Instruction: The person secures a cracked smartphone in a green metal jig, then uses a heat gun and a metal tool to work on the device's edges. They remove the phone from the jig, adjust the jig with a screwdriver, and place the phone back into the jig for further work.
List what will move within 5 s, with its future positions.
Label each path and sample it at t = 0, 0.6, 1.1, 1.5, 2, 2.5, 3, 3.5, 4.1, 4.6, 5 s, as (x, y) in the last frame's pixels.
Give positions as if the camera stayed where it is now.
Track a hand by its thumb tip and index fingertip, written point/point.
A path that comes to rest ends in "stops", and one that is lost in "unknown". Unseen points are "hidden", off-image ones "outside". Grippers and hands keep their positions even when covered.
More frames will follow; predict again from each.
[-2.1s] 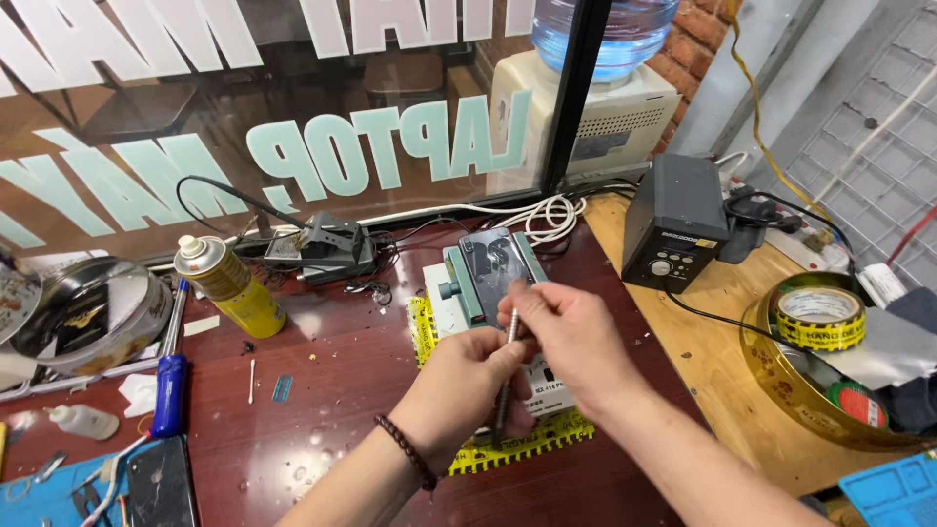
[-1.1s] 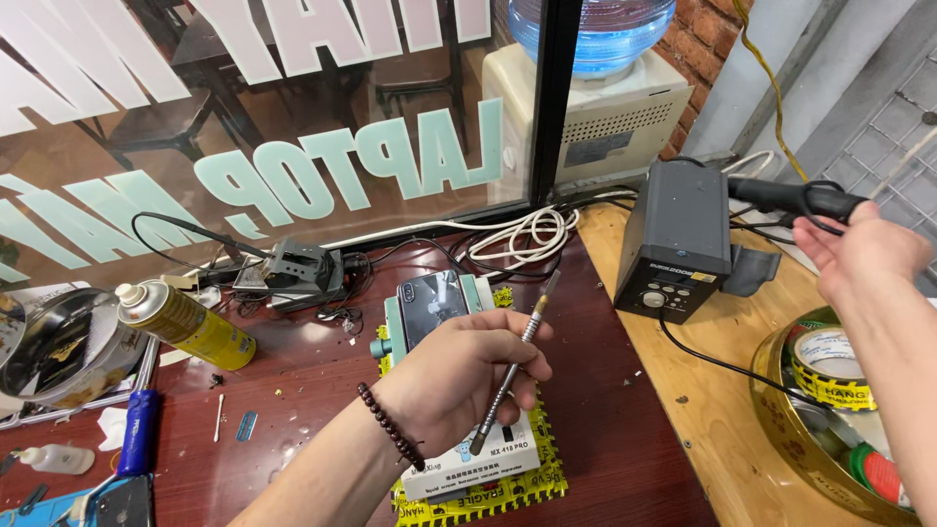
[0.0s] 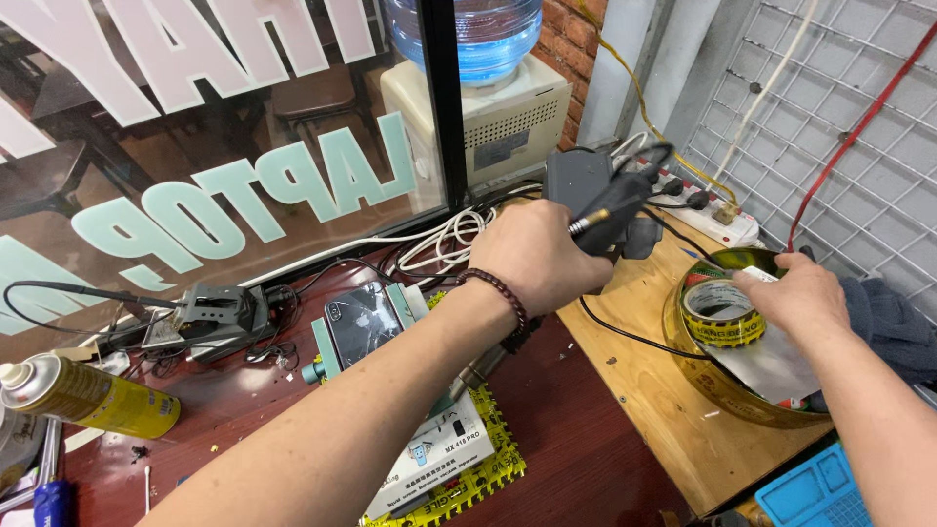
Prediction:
black heat gun: (571, 256) (515, 305) (620, 341) (672, 373) (655, 319) (592, 316) (582, 338) (577, 298) outside outside (72, 468)
metal craft knife: (571, 231) (502, 265) (608, 292) (605, 277) (603, 260) (558, 260) (580, 304) (570, 260) outside (91, 436) (184, 405)
yellow fragile tape roll: (722, 312) (739, 317) (749, 326) (795, 378) (791, 350) (733, 314) (720, 299) stops
left hand: (589, 271)/(561, 260) (546, 306)/(520, 295) (640, 348)/(617, 347) (690, 380)/(669, 366) (657, 302)/(644, 308) (603, 328)/(597, 313) (614, 368)/(582, 346) (621, 303)/(576, 279) (64, 231)/(43, 236) (148, 400)/(162, 411) (244, 398)/(234, 402)
right hand: (729, 280)/(773, 259) (743, 301)/(726, 259) (762, 312)/(747, 275) (784, 356)/(760, 334) (776, 332)/(747, 311) (725, 297)/(709, 247) (651, 243)/(674, 225) (649, 231)/(670, 246) (483, 155)/(486, 137) (375, 374)/(372, 373) (243, 504)/(265, 473)

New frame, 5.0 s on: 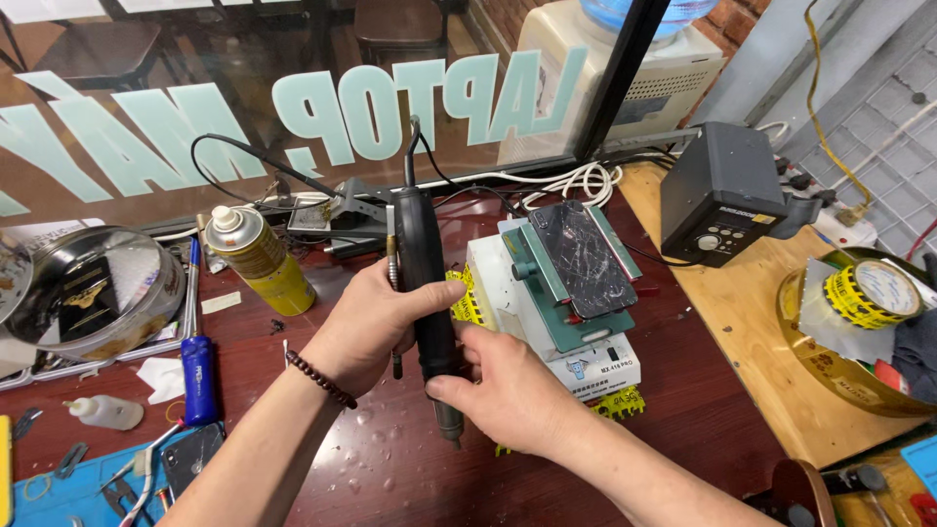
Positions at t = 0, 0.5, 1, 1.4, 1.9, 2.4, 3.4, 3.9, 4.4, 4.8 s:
black heat gun: (429, 300) (365, 315) (386, 294) (376, 295) (356, 295) (397, 258) (404, 262) (434, 252) (489, 247) (465, 254)
metal craft knife: (394, 285) (326, 322) (345, 306) (333, 309) (312, 308) (359, 281) (368, 281) (393, 267) (467, 266) (445, 275)
cracked black smartphone: (581, 258) (581, 258) (560, 256) (549, 252) (550, 249) (557, 251) (557, 255) (566, 252) (580, 256) (580, 256)
green metal jig: (571, 278) (571, 278) (556, 277) (545, 270) (549, 270) (554, 271) (550, 275) (560, 270) (573, 274) (573, 274)
left hand: (454, 290)/(432, 293) (381, 303)/(367, 306) (393, 271)/(396, 284) (392, 282)/(369, 285) (369, 277)/(356, 285) (382, 224)/(394, 243) (405, 232)/(417, 247) (436, 211)/(420, 230) (504, 210)/(502, 218) (475, 219)/(470, 231)
right hand: (437, 386)/(444, 365) (574, 320)/(572, 291) (557, 318)/(569, 270) (607, 260)/(600, 261) (555, 317)/(554, 222) (558, 316)/(563, 224) (548, 317)/(565, 227) (553, 249)/(568, 259) (659, 249)/(652, 256) (666, 257)/(655, 260)

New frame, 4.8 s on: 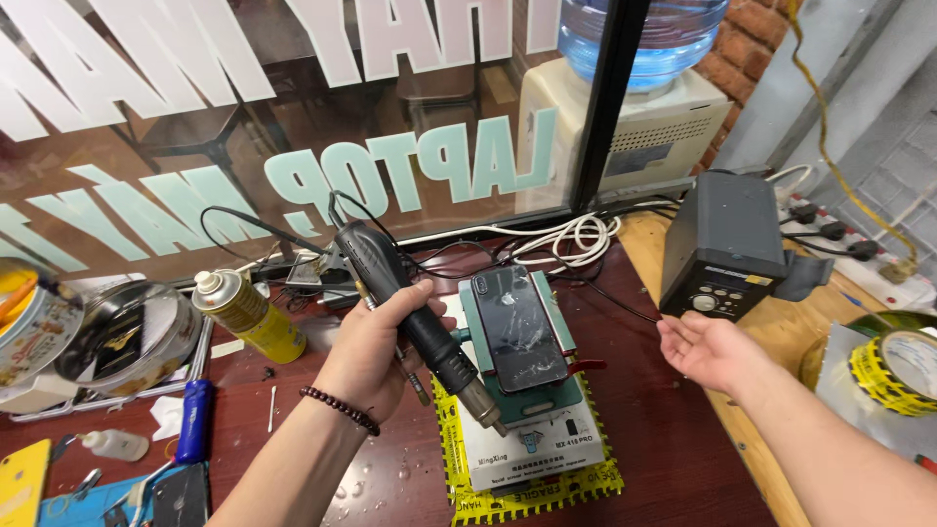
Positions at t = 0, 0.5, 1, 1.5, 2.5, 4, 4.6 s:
black heat gun: (414, 319) (356, 333) (385, 304) (352, 299) (357, 310) (389, 260) (370, 263)
metal craft knife: (392, 340) (334, 352) (374, 340) (339, 324) (604, 333) (560, 304) (578, 312)
left hand: (422, 285)/(424, 295) (364, 297)/(365, 307) (399, 292)/(404, 289) (368, 278)/(387, 292) (369, 297)/(387, 303) (437, 261)/(427, 249) (407, 266)/(404, 252)
right hand: (682, 313)/(671, 316) (665, 304)/(655, 307) (554, 324)/(547, 318) (369, 362)/(385, 362) (623, 367)/(606, 353) (573, 318)/(571, 307) (599, 326)/(597, 321)

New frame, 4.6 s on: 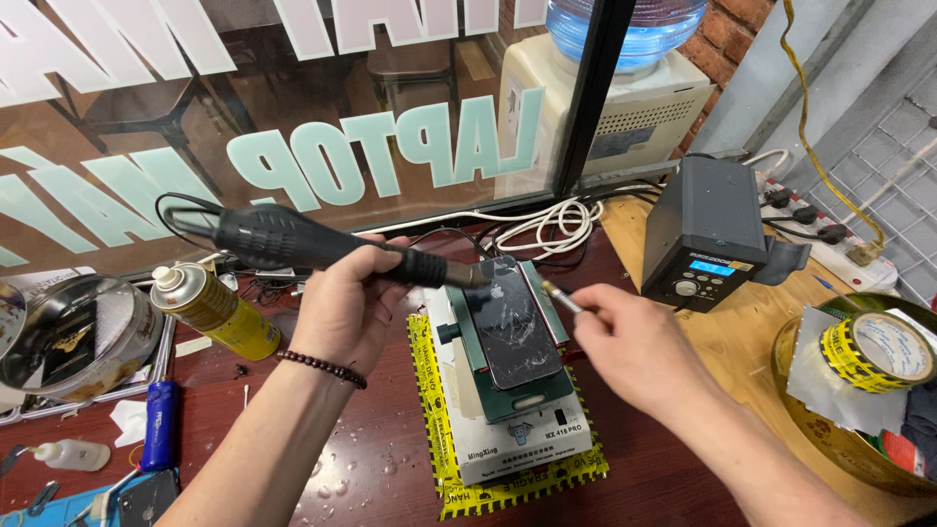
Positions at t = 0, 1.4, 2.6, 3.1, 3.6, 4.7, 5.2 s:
black heat gun: (348, 253) (411, 325) (407, 332) (407, 347) (409, 332) (328, 261) (359, 238)
metal craft knife: (565, 300) (598, 355) (574, 339) (567, 329) (600, 347) (622, 341) (546, 296)
left hand: (388, 256)/(384, 241) (457, 333)/(449, 324) (445, 337)/(446, 332) (447, 355)/(445, 348) (452, 339)/(447, 335) (334, 239)/(349, 249) (395, 238)/(397, 234)
right hand: (586, 313)/(584, 309) (586, 381)/(594, 386) (556, 353)/(550, 361) (567, 341)/(561, 349) (583, 369)/(584, 391) (625, 373)/(610, 375) (561, 318)/(556, 306)

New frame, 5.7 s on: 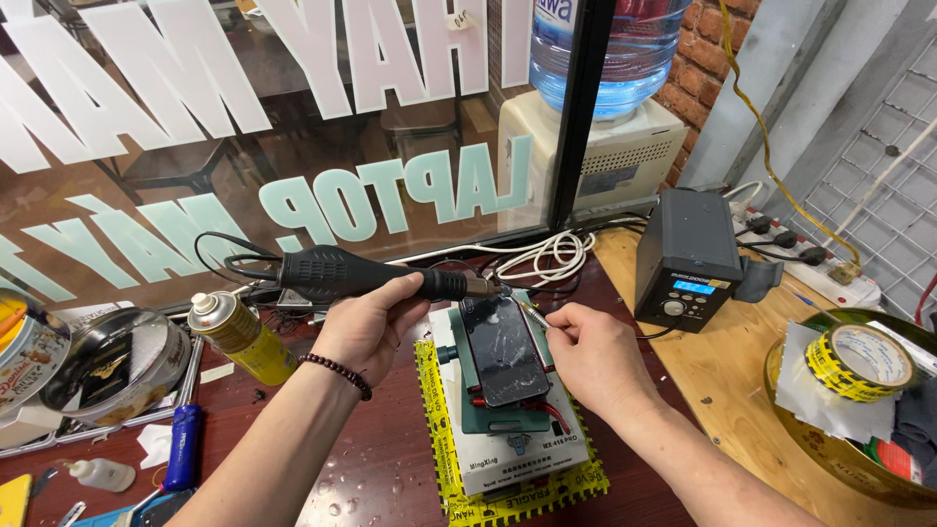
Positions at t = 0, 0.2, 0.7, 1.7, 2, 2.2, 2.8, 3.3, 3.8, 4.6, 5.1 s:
black heat gun: (381, 280) (379, 278) (387, 276) (386, 270) (378, 267) (372, 261) (378, 262) (383, 264) (374, 265) (381, 263) (333, 261)
metal craft knife: (539, 316) (537, 317) (539, 320) (539, 318) (543, 318) (546, 314) (537, 314) (541, 317) (533, 319) (532, 313) (582, 297)
left hand: (411, 278)/(416, 278) (410, 277)/(414, 277) (416, 275)/(421, 276) (419, 275)/(414, 272) (409, 269)/(407, 272) (403, 262)/(402, 266) (407, 262)/(404, 263) (415, 264)/(408, 263) (409, 265)/(406, 265) (413, 264)/(411, 264) (362, 263)/(364, 261)
right hand: (551, 331)/(549, 327) (551, 335)/(548, 333) (554, 335)/(547, 330) (555, 332)/(547, 327) (562, 328)/(550, 330) (561, 327)/(554, 321) (556, 328)/(552, 321) (560, 321)/(548, 328) (548, 334)/(547, 326) (545, 326)/(544, 323) (575, 313)/(567, 336)

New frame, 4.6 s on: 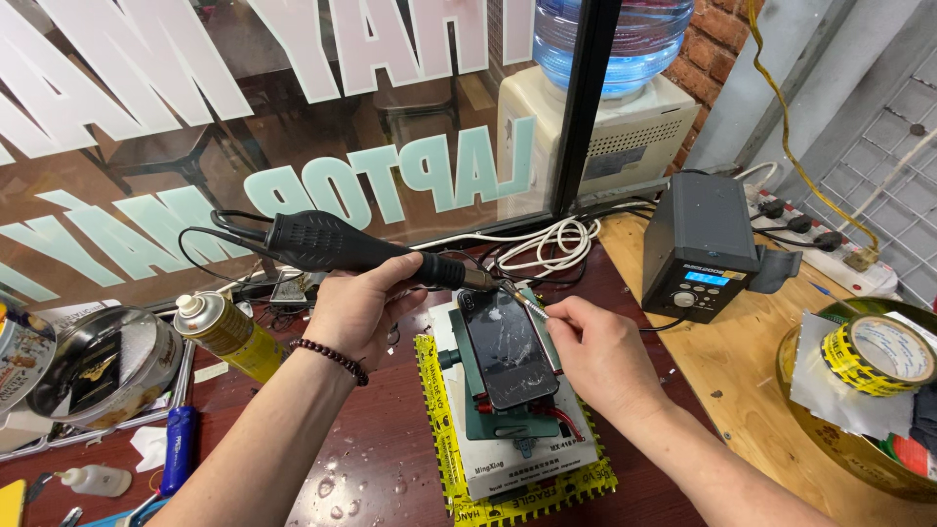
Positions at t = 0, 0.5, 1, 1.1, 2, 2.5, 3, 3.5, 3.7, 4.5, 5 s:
black heat gun: (375, 258) (323, 256) (379, 262) (385, 253) (423, 266) (435, 267) (441, 260) (440, 259) (435, 263) (336, 281) (356, 263)
metal craft knife: (536, 307) (589, 288) (437, 238) (415, 211) (449, 239) (460, 240) (464, 232) (466, 234) (459, 236) (546, 288) (534, 290)
left hand: (409, 257)/(407, 257) (354, 258)/(356, 256) (380, 231)/(414, 236) (389, 219)/(426, 221) (460, 330)/(470, 366) (461, 332)/(466, 359) (459, 336)/(463, 359) (465, 340)/(463, 353) (472, 346)/(465, 348) (352, 265)/(356, 264) (381, 255)/(369, 252)
right hand: (551, 321)/(549, 317) (582, 306)/(573, 329) (410, 305)/(413, 254) (393, 312)/(404, 245) (454, 310)/(424, 267) (463, 312)/(430, 265) (465, 305)/(436, 260) (465, 304)/(437, 259) (461, 309)/(432, 261) (573, 302)/(566, 284) (557, 298)/(552, 287)

